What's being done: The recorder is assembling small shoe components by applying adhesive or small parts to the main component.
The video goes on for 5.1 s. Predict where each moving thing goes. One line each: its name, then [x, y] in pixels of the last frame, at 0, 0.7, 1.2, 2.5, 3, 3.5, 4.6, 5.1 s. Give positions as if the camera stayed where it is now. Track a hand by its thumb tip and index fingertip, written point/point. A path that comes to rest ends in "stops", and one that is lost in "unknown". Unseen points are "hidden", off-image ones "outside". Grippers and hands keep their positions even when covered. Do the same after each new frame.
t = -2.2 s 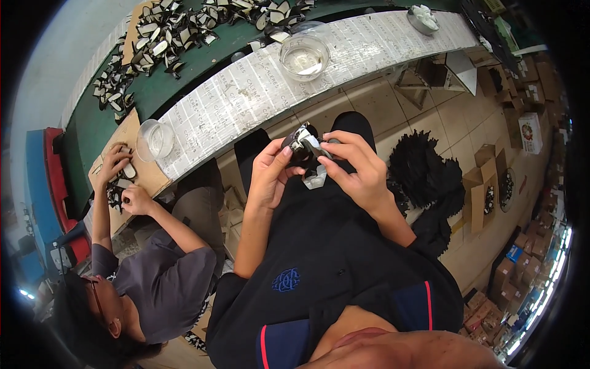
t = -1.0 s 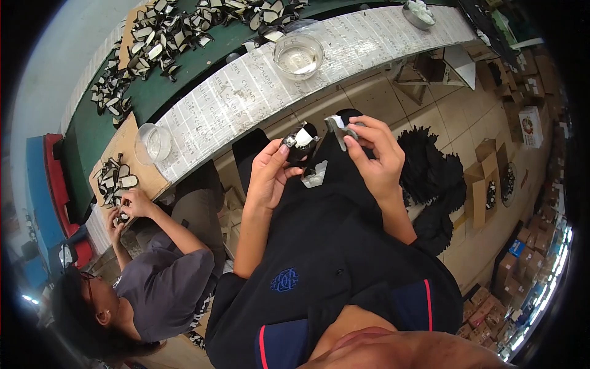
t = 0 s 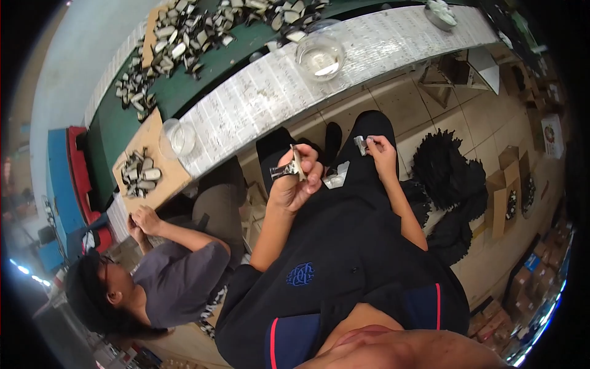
metal tool with white pad: [361, 145] [366, 145] [362, 142] [327, 153] [341, 150] [336, 145] [344, 142] [351, 138]
small black and cream shoe: [291, 166] outside hidden hidden hidden hidden hidden hidden
small black and cream shoe: hidden hidden [265, 25] [316, 148] [321, 148] [323, 152] [319, 147] [318, 147]
left hand: [288, 165]/[304, 145] outside [268, 31]/[263, 36] [310, 153]/[315, 145] [314, 154]/[320, 145] [318, 158]/[321, 146] [307, 152]/[316, 150] [302, 150]/[314, 147]
right hand: [369, 141]/[367, 139] [373, 142]/[372, 141] [369, 139]/[368, 139] [333, 169]/[335, 157] [351, 159]/[354, 144] [342, 161]/[341, 148] [351, 156]/[354, 145] [361, 148]/[366, 135]

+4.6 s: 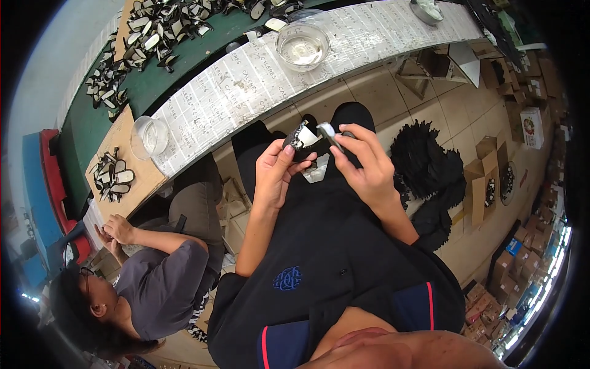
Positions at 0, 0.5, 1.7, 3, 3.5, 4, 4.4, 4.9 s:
metal tool with white pad: [330, 135] [338, 130] [348, 139] [345, 126] [320, 151] [330, 164] [318, 161] [319, 162]
small black and cream shoe: hidden hidden [236, 11] [286, 118] [300, 146] [311, 147] stops
left hand: [288, 146]/[298, 143] [282, 143]/[295, 140] [249, 19]/[241, 15] [280, 125]/[269, 106] [299, 155]/[295, 135] [299, 153]/[302, 138] [307, 157]/[305, 139] [307, 156]/[304, 138]
right hand: [337, 149]/[342, 138] [348, 140]/[354, 127] [354, 136]/[354, 135] [352, 139]/[357, 130] [328, 170]/[331, 160] [339, 159]/[340, 154] [329, 160]/[326, 151] [329, 159]/[328, 153]

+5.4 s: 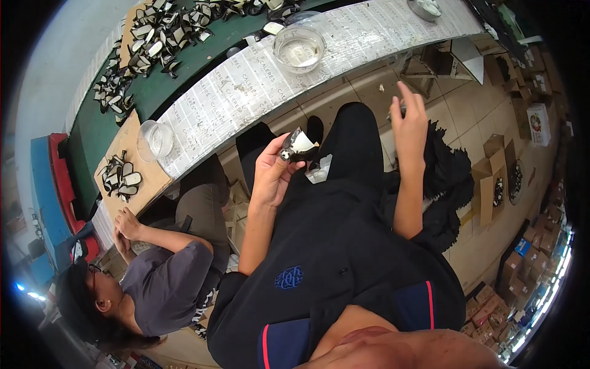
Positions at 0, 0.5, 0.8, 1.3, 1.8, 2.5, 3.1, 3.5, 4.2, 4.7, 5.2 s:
metal tool with white pad: [402, 105] [366, 119] [334, 147] [324, 148] [328, 154] [325, 136] [334, 137] [324, 138] [334, 135] [319, 145] [334, 133]
small black and cream shoe: [299, 147] [305, 145] [308, 144] [307, 144] [308, 143] [311, 144] [308, 140] [310, 143] [305, 140] stops
left hand: [286, 154]/[290, 134] [292, 153]/[297, 134] [298, 151]/[300, 134] [302, 151]/[302, 134] [301, 150]/[302, 134] [307, 152]/[306, 135] [299, 147]/[300, 133] [307, 149]/[303, 136] [299, 147]/[298, 134] [295, 143]/[298, 133] [289, 141]/[295, 131]
right hand: [396, 101]/[400, 89] [380, 125]/[378, 104] [349, 154]/[346, 135] [331, 166]/[324, 149] [341, 162]/[337, 145] [333, 153]/[327, 136] [350, 145]/[345, 129] [331, 152]/[327, 134] [343, 146]/[343, 128] [326, 159]/[325, 142] [344, 146]/[343, 131]

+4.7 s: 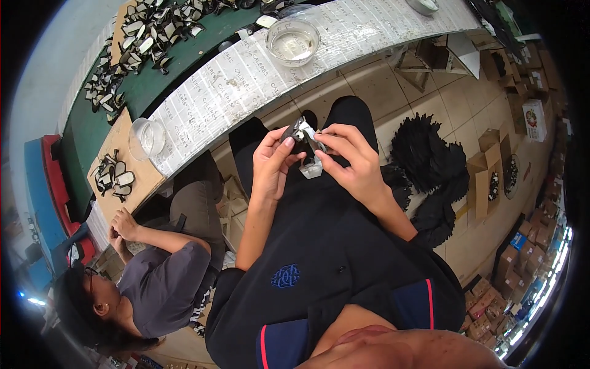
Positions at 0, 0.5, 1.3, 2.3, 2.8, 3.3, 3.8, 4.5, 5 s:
metal tool with white pad: [313, 140] [329, 127] [347, 116] [341, 133] [340, 132] [338, 128] [314, 122] [313, 137] [322, 143]
small black and cream shoe: [297, 135] [298, 132] [275, 121] hidden hidden hidden hidden hidden hidden
small black and cream shoe: [244, 33] [244, 33] [244, 33] [255, 27] [237, 52] [260, 58] [283, 127] [297, 134] [298, 134]
left hand: [288, 139]/[292, 128] [283, 136]/[288, 126] [257, 131]/[256, 119] [247, 30]/[238, 37] [237, 62]/[235, 56] [262, 67]/[255, 54] [278, 136]/[261, 114] [294, 143]/[291, 128] [294, 142]/[292, 128]
right hand: [321, 155]/[320, 137] [340, 141]/[338, 125] [353, 125]/[354, 113] [345, 131]/[347, 125] [349, 129]/[348, 125] [346, 126]/[345, 120] [327, 134]/[327, 118] [319, 156]/[314, 143] [334, 149]/[330, 135]

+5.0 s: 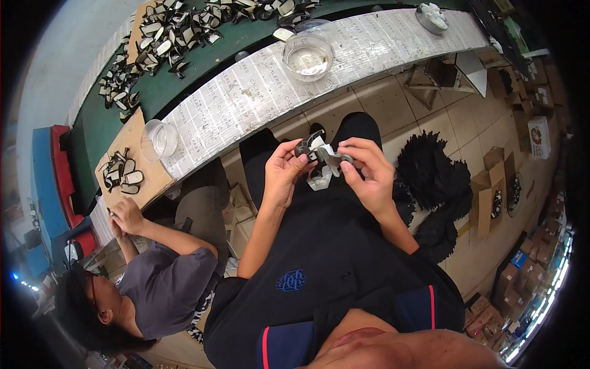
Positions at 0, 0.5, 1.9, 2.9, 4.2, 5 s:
metal tool with white pad: [332, 158] [329, 147] [332, 147] [349, 136] [346, 147] [343, 146]
left hand: [305, 155]/[303, 142] [310, 158]/[307, 144] [300, 152]/[303, 144] [295, 149]/[300, 143] [278, 25]/[277, 18] [261, 14]/[258, 14]
right hand: [344, 164]/[340, 150] [338, 162]/[334, 149] [340, 162]/[341, 148] [357, 147]/[360, 133] [351, 145]/[352, 141] [349, 144]/[350, 139]

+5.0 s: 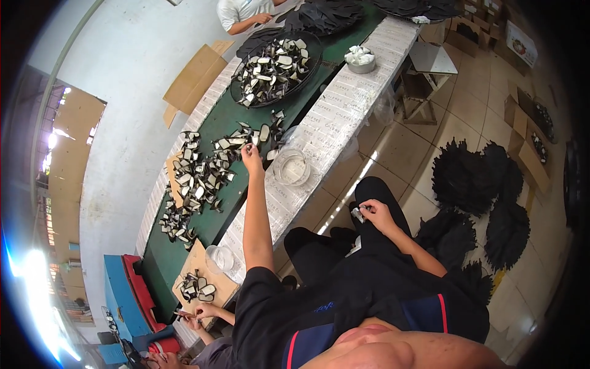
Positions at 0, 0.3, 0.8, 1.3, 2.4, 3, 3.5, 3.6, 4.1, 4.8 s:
metal tool with white pad: [359, 214] [362, 214] [325, 221] [324, 226] [323, 220] [325, 216] [330, 209] [334, 209] [322, 227] [329, 215]
small black and cream shoe: [249, 148] [263, 185] [314, 222] [320, 225] stops
left hand: [254, 145]/[252, 145] [264, 192]/[255, 187] [310, 231]/[309, 222] [320, 234]/[318, 225] [321, 234]/[319, 226] [317, 235]/[318, 226] [313, 236]/[317, 228] stops
right hand: [362, 210]/[361, 206] [366, 210]/[366, 206] [339, 229]/[331, 222] [336, 237]/[327, 230] [334, 228]/[325, 221] [335, 221]/[328, 212] [341, 213]/[335, 203] [343, 211]/[338, 201] [332, 232]/[326, 222] [339, 224]/[335, 213]

